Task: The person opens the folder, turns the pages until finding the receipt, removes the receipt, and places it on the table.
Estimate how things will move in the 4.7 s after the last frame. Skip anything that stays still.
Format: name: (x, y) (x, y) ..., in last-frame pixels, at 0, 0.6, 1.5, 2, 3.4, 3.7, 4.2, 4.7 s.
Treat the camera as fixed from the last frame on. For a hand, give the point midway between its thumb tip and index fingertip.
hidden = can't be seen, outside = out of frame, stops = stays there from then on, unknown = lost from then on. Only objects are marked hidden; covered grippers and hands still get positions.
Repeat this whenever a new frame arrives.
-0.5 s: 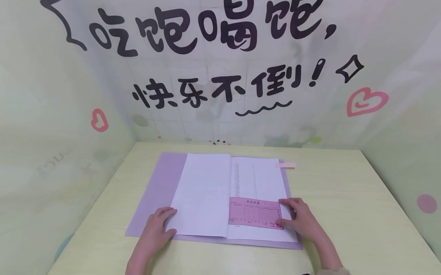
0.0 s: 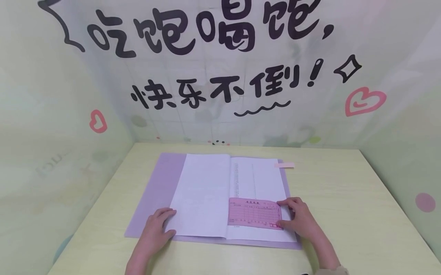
pink paper receipt: (255, 213) (255, 213) (257, 211) (260, 209) (316, 206) (327, 209) (333, 211) (333, 211)
right hand: (272, 214) (271, 208) (275, 204) (278, 205) (335, 202) (346, 203) (353, 205) (353, 204)

